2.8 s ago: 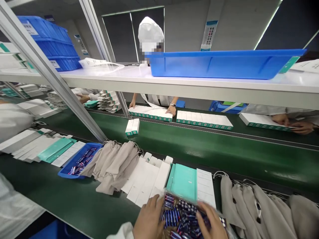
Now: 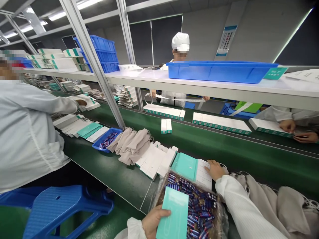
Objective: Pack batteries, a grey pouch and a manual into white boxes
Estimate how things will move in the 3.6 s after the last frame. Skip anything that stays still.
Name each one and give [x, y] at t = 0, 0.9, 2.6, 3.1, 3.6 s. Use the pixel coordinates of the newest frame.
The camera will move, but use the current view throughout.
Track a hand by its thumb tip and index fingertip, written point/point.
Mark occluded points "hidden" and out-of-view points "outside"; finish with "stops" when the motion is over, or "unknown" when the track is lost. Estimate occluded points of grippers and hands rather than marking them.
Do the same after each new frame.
teal user manual: [173, 214] [187, 218] [180, 203] [176, 197] [183, 189]
white instruction leaflet: [204, 173] [177, 215] [169, 203] [164, 198] [191, 190]
grey drawstring pouch: hidden hidden [295, 213] [253, 221] [194, 234]
left hand: [172, 211]/[176, 208] [179, 203]/[183, 202] [170, 195]/[173, 193] [166, 191]/[170, 191] [176, 193]/[186, 186]
right hand: [207, 166]/[206, 161] [181, 186]/[180, 187] [280, 199]/[299, 202] unknown

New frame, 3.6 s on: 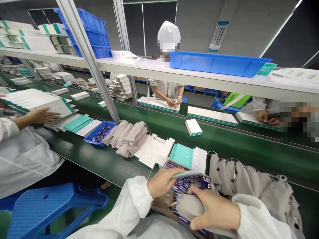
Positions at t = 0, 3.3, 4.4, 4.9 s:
teal user manual: [183, 174] hidden [191, 156] [193, 157]
white instruction leaflet: [192, 174] hidden [192, 166] [196, 165]
grey drawstring pouch: [195, 209] hidden [193, 167] [194, 168]

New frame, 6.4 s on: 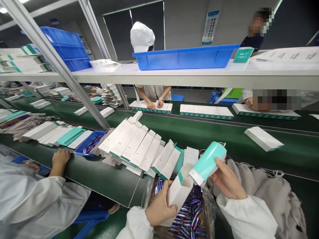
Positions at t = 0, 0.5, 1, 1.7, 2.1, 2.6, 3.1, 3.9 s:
teal user manual: [208, 161] [198, 175] [186, 186] hidden hidden hidden hidden hidden
white instruction leaflet: [197, 178] [182, 193] hidden hidden hidden hidden hidden hidden
grey drawstring pouch: [199, 177] [211, 173] [195, 187] [174, 181] [163, 178] [167, 179] hidden hidden
white box with teal ends: [176, 198] [170, 201] [174, 200] [163, 212] [155, 215] [159, 208] [163, 209] [162, 213]
blue battery pack: hidden hidden hidden hidden hidden [178, 175] [168, 183] hidden
left hand: [174, 208]/[176, 186] [168, 208]/[172, 189] [169, 215]/[173, 192] [169, 214]/[168, 187] [160, 191]/[164, 181] [167, 197]/[167, 180] [168, 199]/[164, 175] [168, 196]/[163, 179]
right hand: [213, 157]/[205, 156] [201, 170]/[195, 168] [197, 190]/[202, 172] [177, 186]/[174, 184] [186, 207]/[179, 203] [179, 177]/[180, 176] [167, 183]/[167, 189] [167, 186]/[162, 180]

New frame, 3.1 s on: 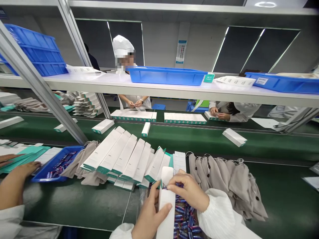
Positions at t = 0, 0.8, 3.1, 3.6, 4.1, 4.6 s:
right hand: [167, 185]/[167, 192] [168, 188]/[161, 184] unknown

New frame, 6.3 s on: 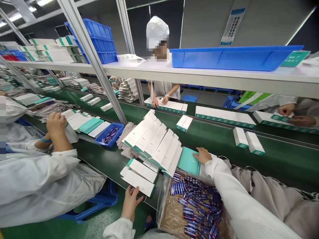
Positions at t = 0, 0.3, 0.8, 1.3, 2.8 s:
teal user manual: [189, 161] [189, 162] [192, 167] [196, 199] [178, 202]
left hand: [137, 185]/[133, 184] [133, 194]/[127, 190] [176, 182]/[186, 191] [186, 189]/[189, 198] [177, 201]/[179, 197]
right hand: [194, 153]/[196, 148] [193, 153]/[195, 153] [202, 172]/[201, 173] [192, 228]/[191, 231] [218, 155]/[217, 155]

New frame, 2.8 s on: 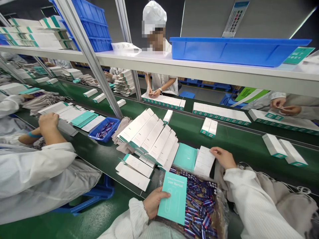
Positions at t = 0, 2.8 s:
teal user manual: [173, 198] [181, 207]
white instruction leaflet: [204, 161] [180, 213]
left hand: [172, 197]/[174, 192] [180, 201]/[188, 201]
right hand: [213, 151]/[213, 151] [211, 207]/[199, 189]

